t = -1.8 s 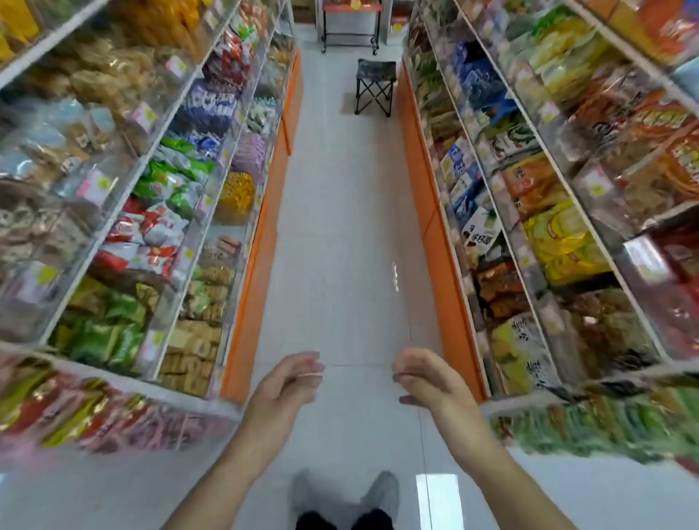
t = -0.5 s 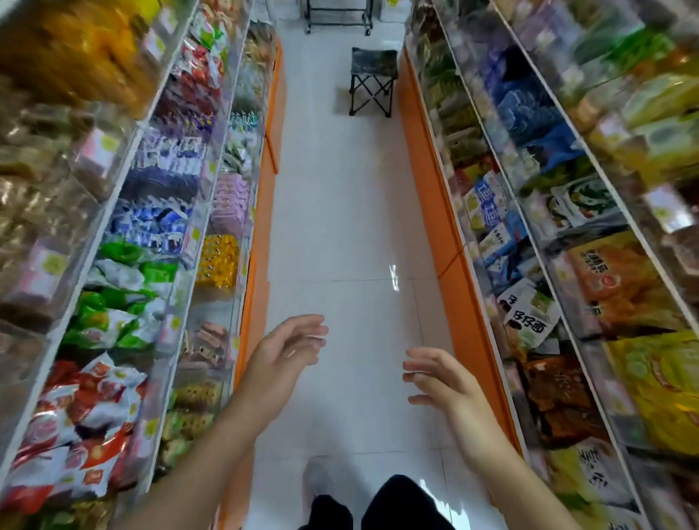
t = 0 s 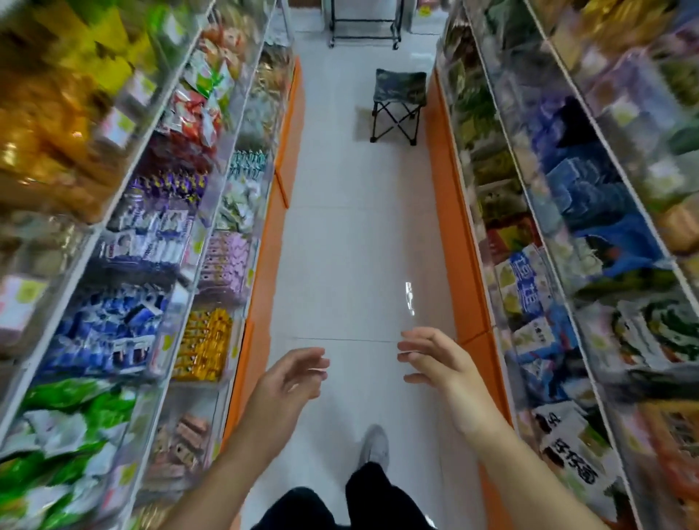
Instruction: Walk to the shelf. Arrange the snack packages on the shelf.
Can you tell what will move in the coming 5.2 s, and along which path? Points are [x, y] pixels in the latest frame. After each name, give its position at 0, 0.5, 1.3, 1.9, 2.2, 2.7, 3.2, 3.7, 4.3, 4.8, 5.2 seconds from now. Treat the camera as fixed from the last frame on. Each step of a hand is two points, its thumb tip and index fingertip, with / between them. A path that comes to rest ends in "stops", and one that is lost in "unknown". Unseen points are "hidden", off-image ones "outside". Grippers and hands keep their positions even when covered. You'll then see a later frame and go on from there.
left hand: [315, 381]/[323, 359] [292, 193]/[295, 183] [333, 28]/[333, 29] outside outside outside outside [299, 14]/[292, 10] [305, 44]/[301, 41] [288, 48]/[276, 50] [277, 52]/[269, 50]
right hand: [414, 359]/[406, 340] [365, 168]/[357, 155] [388, 6]/[384, 5] outside outside outside outside outside [304, 31]/[299, 27] [289, 44]/[272, 28] [278, 41]/[266, 31]

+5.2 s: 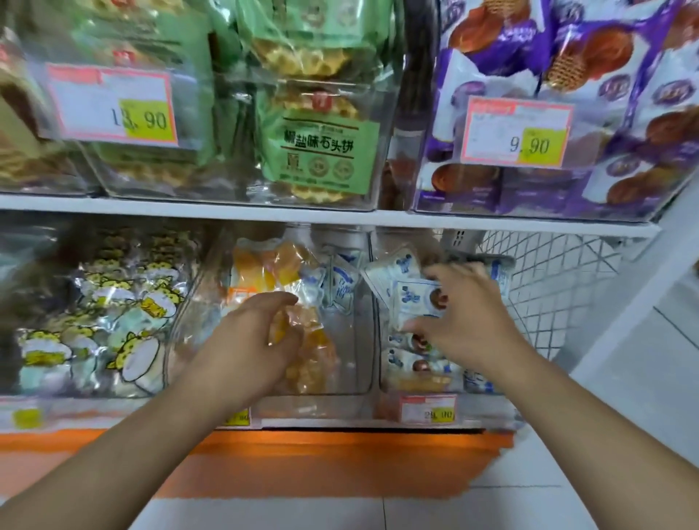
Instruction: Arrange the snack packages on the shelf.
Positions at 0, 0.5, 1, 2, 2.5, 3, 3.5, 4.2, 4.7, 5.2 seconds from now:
bunch of white and blue snack packets: [406, 293] [322, 299] [329, 328] hidden hidden hidden hidden hidden hidden hidden
white and blue snack packets: hidden [426, 289] [401, 285] [309, 308] [329, 357] stops
bunch of clear orange snack packets: [295, 322] [295, 322] [295, 322] [295, 322] [239, 311] [222, 297] [303, 299] [287, 309] [237, 299] [189, 311]
bunch of white and blue snack packets: [413, 355] [413, 355] [413, 355] hidden hidden hidden hidden [408, 349] [420, 294] [291, 305]
left hand: [300, 325]/[301, 293] [323, 336]/[286, 265] [314, 312]/[309, 280] [212, 314]/[219, 278] [190, 311]/[187, 269] [217, 311]/[202, 259] [319, 333]/[296, 328] [312, 341]/[291, 324] [259, 323]/[238, 311] [211, 333]/[188, 319]
right hand: [398, 321]/[420, 269] [315, 336]/[335, 319] [394, 303]/[401, 256] [329, 333]/[318, 290] [258, 326]/[236, 300] [257, 275]/[250, 264] [328, 318]/[320, 275] [412, 375]/[417, 335] [417, 289]/[429, 286] [267, 309]/[263, 284]

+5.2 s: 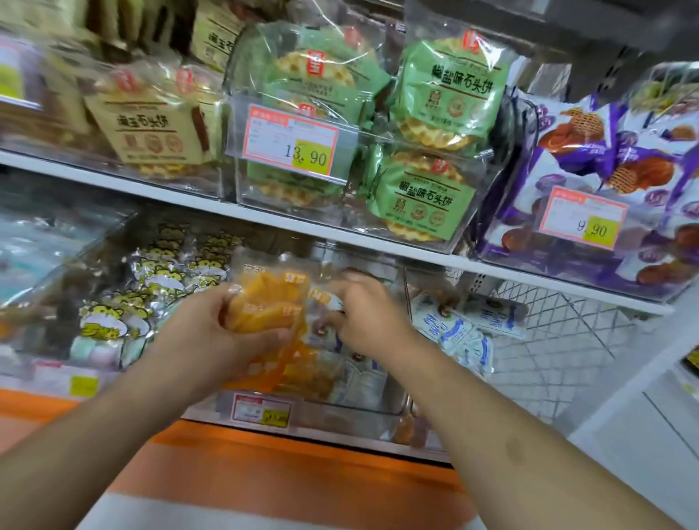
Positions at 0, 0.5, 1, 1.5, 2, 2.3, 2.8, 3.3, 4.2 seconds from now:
bunch of clear orange snack packets: [268, 311] [429, 317] [473, 373] [443, 382] stops
bunch of white and blue snack packets: [325, 322] [299, 314] [299, 314] [299, 314] [299, 314] [299, 314] hidden hidden hidden
pair of white and blue snack packets: [446, 328] [446, 328] [446, 328] [446, 328] [433, 330] [450, 328] [385, 313] [294, 319] hidden
white and blue snack packet: hidden hidden hidden hidden hidden hidden hidden [437, 331] [368, 308]
left hand: [292, 334]/[271, 318] [438, 350]/[430, 328] [482, 392]/[477, 361] [432, 363]/[430, 316] [405, 351]/[409, 326] [397, 347]/[404, 338] [381, 330]/[379, 320] [399, 351]/[392, 292] [373, 318]/[356, 294]
right hand: [319, 322]/[318, 299] [499, 355]/[487, 325] [542, 374]/[528, 327] [454, 334]/[473, 294] [427, 343]/[447, 318] [453, 329]/[463, 319] [429, 301]/[426, 289] [431, 345]/[441, 324] [469, 328]/[461, 317]

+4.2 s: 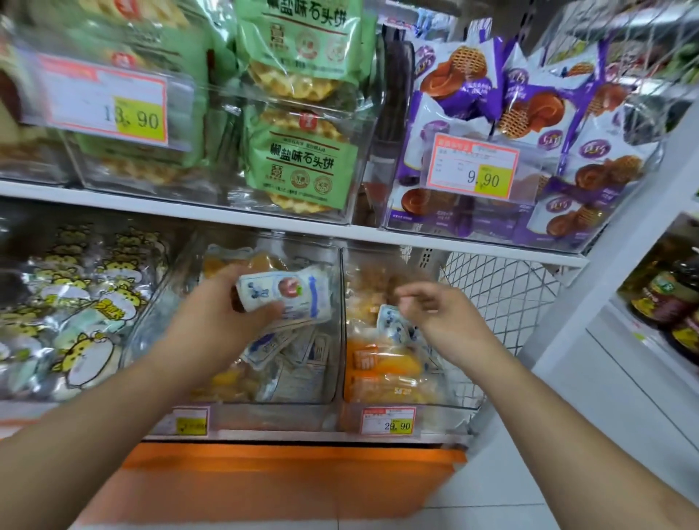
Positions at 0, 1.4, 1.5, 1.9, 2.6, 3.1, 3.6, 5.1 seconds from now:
white and blue snack packet: [286, 295] [219, 282] [232, 298] [232, 298] hidden hidden hidden hidden
white and blue snack packet: [396, 326] [396, 326] [396, 326] [399, 334] [255, 277] [237, 309] stops
left hand: [288, 305]/[270, 281] [295, 330]/[269, 261] [326, 338]/[321, 274] [354, 352]/[365, 321] [269, 288]/[239, 271] [373, 378]/[386, 333] [404, 359]/[415, 332] [434, 295]/[436, 299]
right hand: [400, 303]/[392, 293] [425, 308]/[415, 288] [413, 318]/[403, 296] [410, 333]/[405, 334] [392, 291]/[381, 284] [429, 377]/[417, 352] [465, 372]/[429, 368] [447, 348]/[456, 308]

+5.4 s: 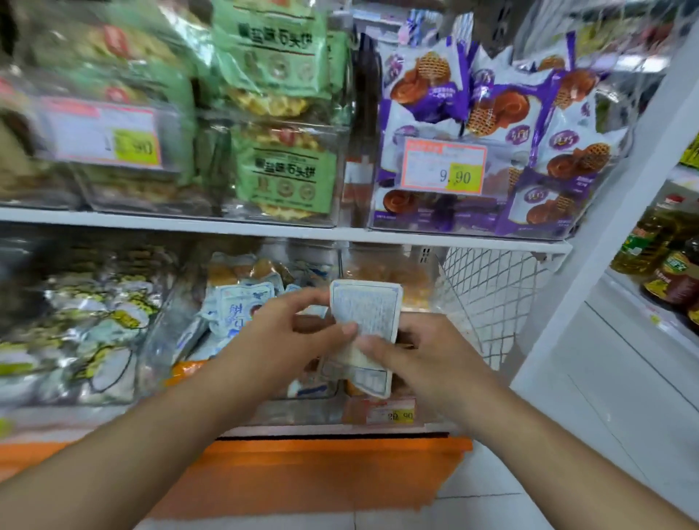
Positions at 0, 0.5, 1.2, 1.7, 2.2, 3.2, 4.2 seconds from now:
white and blue snack packet: [364, 330] [310, 305] [275, 307] stops
clear orange snack packet: hidden [367, 352] [370, 336] [363, 346] [374, 341] [439, 348] [439, 348]
white and blue snack packet: hidden hidden hidden hidden hidden [446, 375] [451, 322]
left hand: [357, 326]/[357, 309] [302, 357]/[317, 305] [346, 353]/[360, 324] [344, 353]/[360, 324] [342, 352]/[359, 327] [433, 348]/[450, 316] [435, 300]/[440, 303]
right hand: [359, 334]/[350, 327] [386, 366]/[384, 320] [377, 368]/[367, 306] [384, 385]/[371, 338] [412, 333]/[420, 329] [455, 340]/[440, 305] [473, 356]/[463, 311]

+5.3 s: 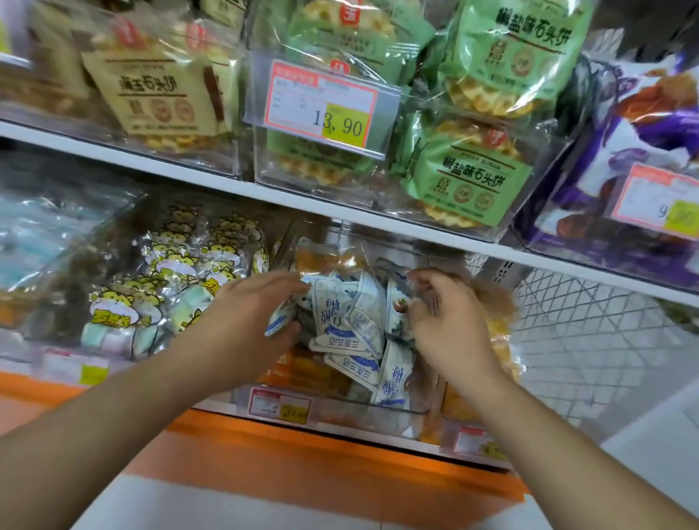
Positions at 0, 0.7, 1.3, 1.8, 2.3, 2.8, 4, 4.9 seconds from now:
orange-topped snack packet: [304, 369] [285, 360] [301, 344] [388, 315] [469, 349] [478, 350] stops
orange-topped snack packet: hidden hidden hidden hidden hidden [295, 375] [495, 340] [473, 349]
left hand: [300, 326]/[311, 281] [255, 330]/[275, 288] [278, 330]/[281, 285] [395, 343]/[392, 327] [381, 348]/[382, 315] [262, 328]/[275, 274] [353, 338]/[357, 314] [258, 326]/[264, 272]
right hand: [412, 301]/[407, 278] [284, 380]/[282, 350] [308, 324]/[310, 333] [402, 347]/[404, 326] [505, 350]/[523, 313] [307, 381]/[293, 353] [522, 347]/[522, 326] [316, 384]/[299, 347]

